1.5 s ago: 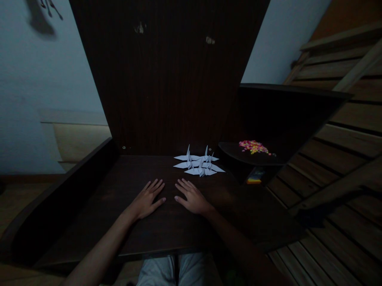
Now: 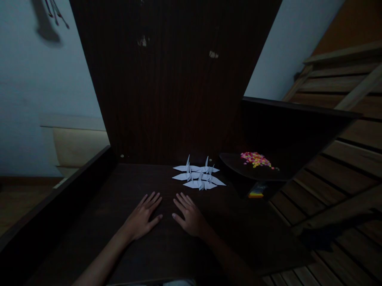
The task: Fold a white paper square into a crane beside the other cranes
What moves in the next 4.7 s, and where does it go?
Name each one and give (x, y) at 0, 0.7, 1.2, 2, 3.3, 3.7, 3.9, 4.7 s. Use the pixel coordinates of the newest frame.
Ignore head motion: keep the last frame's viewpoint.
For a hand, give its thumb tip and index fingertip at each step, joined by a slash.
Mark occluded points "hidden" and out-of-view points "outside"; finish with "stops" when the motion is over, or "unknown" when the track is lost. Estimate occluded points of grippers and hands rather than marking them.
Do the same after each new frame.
white paper crane: (188, 168) (188, 168) (188, 167) (160, 158) (158, 180) (156, 179) (155, 178) (157, 181)
left hand: (161, 218)/(164, 199) (169, 184)/(170, 177) (181, 167)/(178, 166) (152, 162)/(151, 162) (151, 179)/(151, 176) (146, 179)/(151, 177) (145, 179)/(149, 177) (151, 180)/(153, 177)
right hand: (173, 217)/(173, 200) (174, 216)/(172, 200) (173, 216)/(173, 200) (173, 207)/(172, 195) (166, 180)/(167, 180) (166, 180)/(168, 178) (167, 181)/(168, 178) (159, 182)/(163, 178)

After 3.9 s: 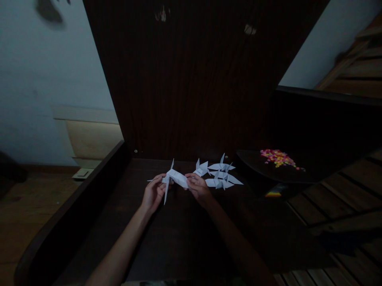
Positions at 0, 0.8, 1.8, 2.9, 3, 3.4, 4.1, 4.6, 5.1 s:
white paper crane: (173, 177) (176, 181) (183, 178) (176, 184) (177, 184) (176, 180) stops
left hand: (162, 178)/(165, 176) (170, 179)/(170, 176) (176, 187)/(175, 176) (177, 188)/(174, 179) (176, 189)/(173, 177) (171, 185)/(170, 176) (172, 183)/(170, 178) (168, 182)/(168, 182) (168, 182)/(169, 182)
right hand: (185, 181)/(185, 177) (177, 181)/(180, 176) (187, 170)/(185, 173) (181, 189)/(178, 178) (181, 189)/(178, 178) (181, 184)/(179, 177) (182, 182)/(177, 182) (182, 181)/(177, 178) (181, 180)/(181, 177)

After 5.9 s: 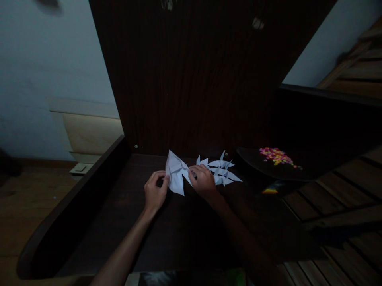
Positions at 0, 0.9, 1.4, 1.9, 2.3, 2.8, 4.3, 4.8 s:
white paper crane: (177, 172) (186, 173) (183, 169) (180, 167) (175, 169) (179, 167) (176, 169) (176, 170)
left hand: (168, 176)/(168, 177) (169, 178)/(169, 181) (180, 186)/(177, 183) (175, 182)/(175, 176) (172, 179)/(169, 174) (171, 180)/(173, 176) (170, 176)/(171, 176) (170, 176)/(170, 176)
right hand: (190, 171)/(187, 173) (200, 165)/(201, 168) (192, 166)/(194, 169) (190, 167)/(190, 170) (190, 164)/(187, 170) (184, 172)/(186, 169) (180, 175)/(182, 172) (187, 171)/(184, 173)

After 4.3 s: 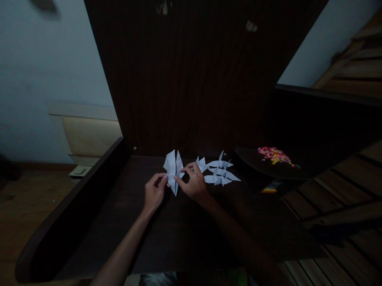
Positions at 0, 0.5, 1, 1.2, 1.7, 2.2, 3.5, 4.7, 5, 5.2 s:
white paper crane: (174, 170) (174, 170) (169, 165) (166, 166) (170, 161) (133, 159) (145, 175) stops
white paper crane: (201, 164) (201, 164) (201, 164) (201, 164) (201, 164) (201, 164) (201, 164) (200, 169) (199, 179) (200, 182)
left hand: (168, 176)/(169, 177) (168, 176)/(168, 176) (169, 178)/(166, 178) (166, 176)/(164, 181) (155, 171)/(155, 175) (130, 168)/(127, 172) (157, 174)/(150, 162) (155, 176)/(151, 162) (155, 178)/(151, 162) (155, 170)/(152, 157)
right hand: (178, 176)/(180, 173) (185, 171)/(182, 173) (179, 178)/(176, 179) (177, 181)/(173, 182) (191, 168)/(191, 170) (173, 193)/(171, 192) (193, 177)/(191, 178) (204, 167)/(199, 167) (198, 174)/(194, 175) (198, 179)/(193, 179)

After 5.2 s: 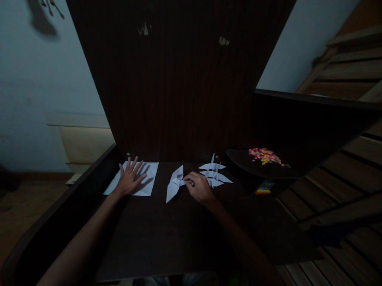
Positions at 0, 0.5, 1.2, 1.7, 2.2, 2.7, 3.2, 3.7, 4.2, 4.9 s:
white paper crane: (175, 182) (176, 184) (176, 185) (177, 186) (176, 187) (181, 185) (178, 188) (181, 188) (184, 186) (183, 184)
left hand: (146, 174)/(145, 162) (173, 181)/(169, 181) (166, 176)/(165, 177) (168, 179)/(167, 179) (173, 183)/(176, 181) (163, 176)/(158, 171) (185, 198)/(179, 179) (179, 193)/(178, 177) (176, 189)/(173, 177) (176, 189)/(173, 180)
right hand: (187, 181)/(182, 182) (184, 191)/(177, 189) (184, 190)/(185, 186) (185, 192)/(188, 183) (186, 189)/(190, 184) (192, 185)/(194, 183) (185, 191)/(186, 189) (192, 187)/(194, 185) (196, 186)/(200, 186) (197, 182)/(200, 170)

